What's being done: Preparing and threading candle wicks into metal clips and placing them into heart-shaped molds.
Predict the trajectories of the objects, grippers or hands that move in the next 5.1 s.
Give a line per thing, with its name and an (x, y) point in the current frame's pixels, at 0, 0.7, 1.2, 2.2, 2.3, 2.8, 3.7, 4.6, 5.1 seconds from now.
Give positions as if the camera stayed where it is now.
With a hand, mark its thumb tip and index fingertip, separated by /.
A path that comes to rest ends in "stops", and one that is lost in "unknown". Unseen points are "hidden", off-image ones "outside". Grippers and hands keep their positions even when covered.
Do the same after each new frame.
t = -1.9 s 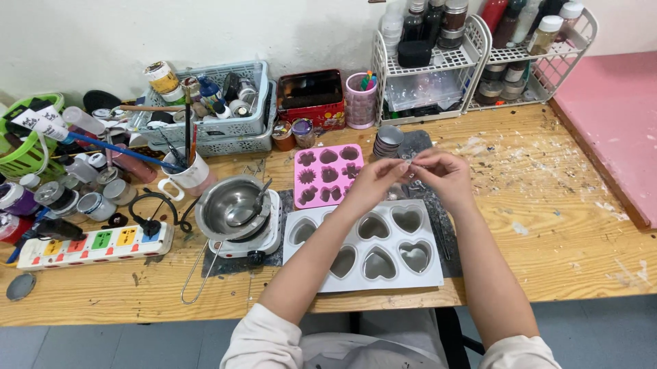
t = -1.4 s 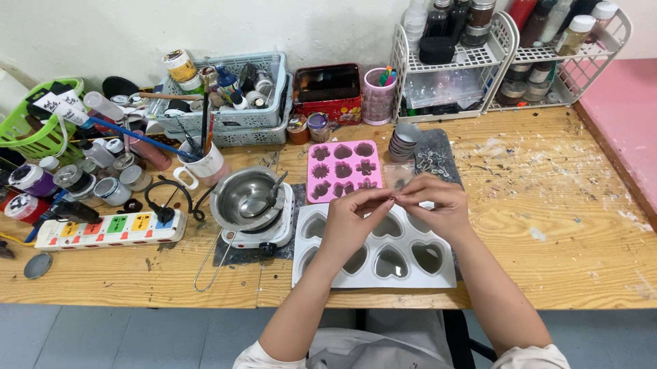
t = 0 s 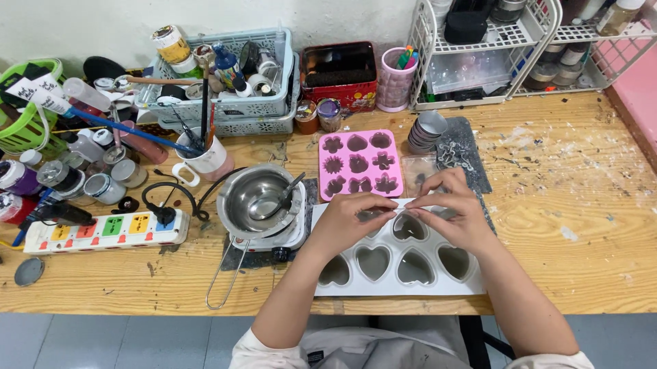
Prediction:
short candle wick with metal clip: (401, 207) (436, 178) (453, 171) (441, 186) (442, 185) (436, 176) (395, 204) (376, 147) (332, 140)
left hand: (393, 217)/(394, 205) (382, 212)/(386, 197) (366, 206)/(370, 196) (369, 209)/(366, 199) (367, 210)/(364, 201) (367, 218)/(363, 207) (388, 213)/(388, 200) (409, 240)/(390, 205) (397, 226)/(378, 203)
right hand: (412, 217)/(410, 204) (445, 183)/(449, 175) (461, 172)/(461, 168) (449, 185)/(449, 181) (450, 183)/(451, 179) (448, 178)/(447, 173) (408, 208)/(406, 201) (385, 148)/(381, 140) (340, 144)/(337, 137)

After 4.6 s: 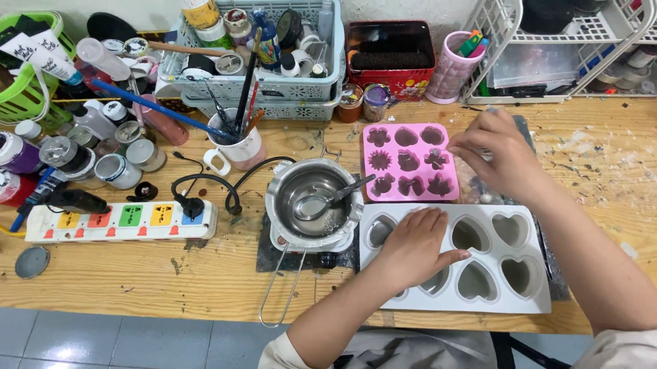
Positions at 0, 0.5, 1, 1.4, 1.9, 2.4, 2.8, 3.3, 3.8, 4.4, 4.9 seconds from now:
short candle wick with metal clip: (441, 152) (379, 136) (373, 138) (372, 136) (375, 138) (375, 138) (375, 138) hidden hidden hidden hidden
left hand: (467, 256)/(442, 215) (453, 240)/(424, 210) (453, 235)/(425, 203) (452, 234)/(425, 204) (450, 233)/(424, 204) (442, 228)/(428, 204) (469, 231)/(457, 209) (484, 181)/(486, 179) (481, 176)/(480, 176) stops
right hand: (454, 154)/(452, 145) (390, 141)/(387, 134) (380, 140)/(379, 136) (378, 139)/(378, 136) (390, 126)/(389, 119) (529, 150)/(531, 144) (513, 185)/(513, 172) (509, 183)/(511, 177) (511, 169)/(511, 162) stops

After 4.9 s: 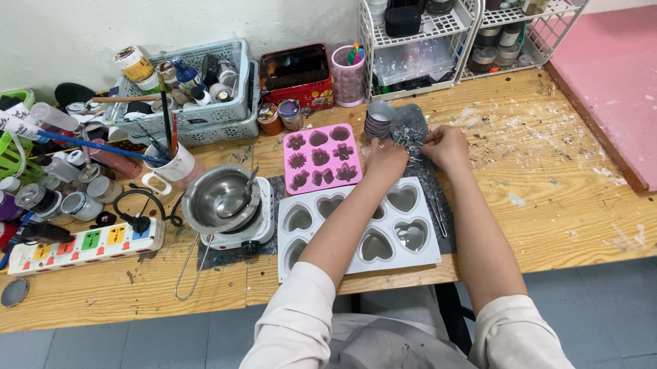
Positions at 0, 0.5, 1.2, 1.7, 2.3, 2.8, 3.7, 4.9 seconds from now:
short candle wick with metal clip: hidden hidden (419, 129) (382, 188) (360, 257) (358, 255) (354, 265) (356, 293)
left hand: (398, 160)/(399, 161) (397, 163)/(397, 163) (397, 166)/(400, 166) (380, 207)/(374, 194) (352, 268)/(351, 256) (346, 265)/(346, 254) (344, 268)/(343, 258) (358, 304)/(358, 294)
right hand: (425, 149)/(429, 143) (413, 140)/(415, 137) (423, 121)/(423, 122) (396, 196)/(394, 185) (371, 263)/(366, 251) (371, 262)/(370, 250) (363, 279)/(361, 266) (353, 302)/(360, 296)

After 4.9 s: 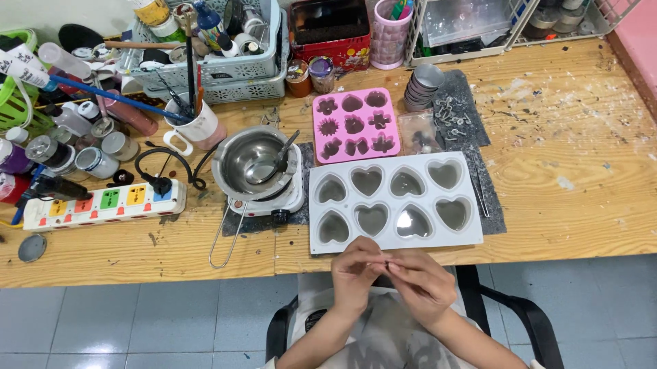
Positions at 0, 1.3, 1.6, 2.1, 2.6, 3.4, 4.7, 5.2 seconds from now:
short candle wick with metal clip: (386, 262) (413, 223) (417, 219) (418, 225) stops
left hand: (387, 272)/(387, 263) (411, 230)/(411, 219) (415, 228)/(413, 207) (418, 233)/(418, 215) (415, 254)/(409, 219) (413, 256)/(402, 220) (415, 252)/(405, 225) (417, 240)/(408, 210)
right hand: (383, 271)/(392, 265) (418, 230)/(417, 214) (421, 226)/(423, 213) (426, 229)/(428, 222) (424, 231)/(445, 232) (416, 233)/(434, 233) (447, 218)/(465, 225) (496, 133)/(498, 127)

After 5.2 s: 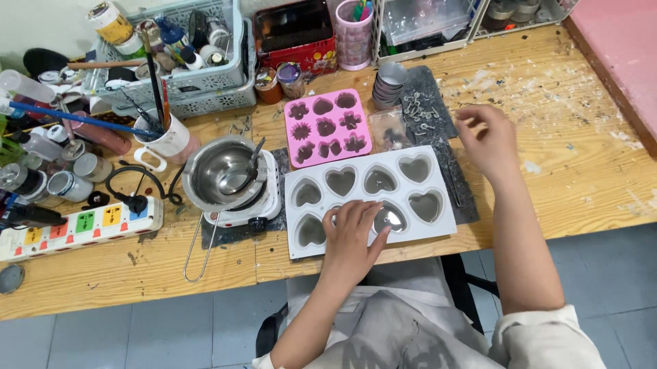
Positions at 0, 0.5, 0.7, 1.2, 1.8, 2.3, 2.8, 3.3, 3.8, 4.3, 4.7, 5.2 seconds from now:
short candle wick with metal clip: hidden hidden hidden hidden (425, 72) (391, 178) (371, 197) (376, 192) (369, 143) (347, 116) (325, 105) (321, 107)
left hand: (388, 233)/(377, 204) (410, 173)/(398, 154) (422, 146)/(407, 136) (429, 139)/(410, 142) (439, 142)/(422, 128) (390, 188)/(390, 174) (365, 208)/(369, 191) (365, 205)/(368, 187) (360, 153)/(367, 137) (355, 165)/(347, 145) (359, 186)/(348, 171) (359, 186)/(347, 173)
right hand: (459, 123)/(460, 116) (416, 100)/(412, 96) (413, 99)/(414, 99) (416, 92)/(415, 86) (425, 73)/(430, 69) (400, 182)/(400, 176) (382, 203)/(378, 198) (388, 196)/(383, 188) (383, 148)/(383, 138) (366, 118)/(362, 109) (332, 107)/(334, 102) (324, 105)/(327, 102)

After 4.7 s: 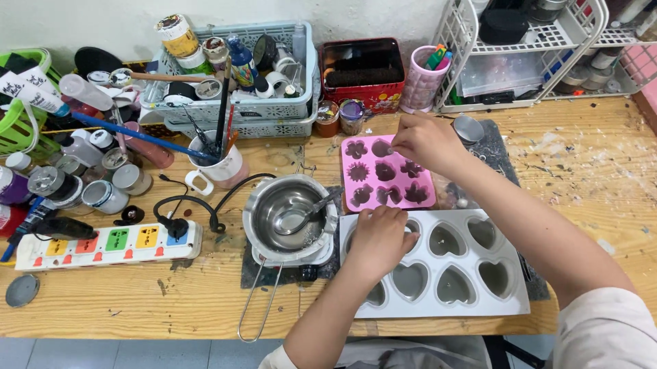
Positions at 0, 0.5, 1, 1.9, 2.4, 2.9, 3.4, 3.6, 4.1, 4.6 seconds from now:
short candle wick with metal clip: hidden hidden hidden hidden hidden hidden hidden (488, 171) (468, 184) (445, 216)
left hand: (414, 237)/(401, 219) (414, 237)/(399, 219) (413, 235)/(399, 217) (412, 234)/(399, 218) (413, 234)/(398, 219) (426, 233)/(413, 215) (470, 214)/(455, 199) (475, 189)/(466, 176) (463, 182)/(459, 180) (443, 221)/(439, 213)
right hand: (396, 151)/(398, 147) (381, 145)/(385, 142) (383, 146)/(385, 141) (385, 146)/(387, 140) (413, 144)/(410, 131) (502, 168)/(501, 158) (491, 179)/(493, 173) (496, 176)/(497, 170) (480, 197)/(485, 186) (459, 223)/(453, 212)

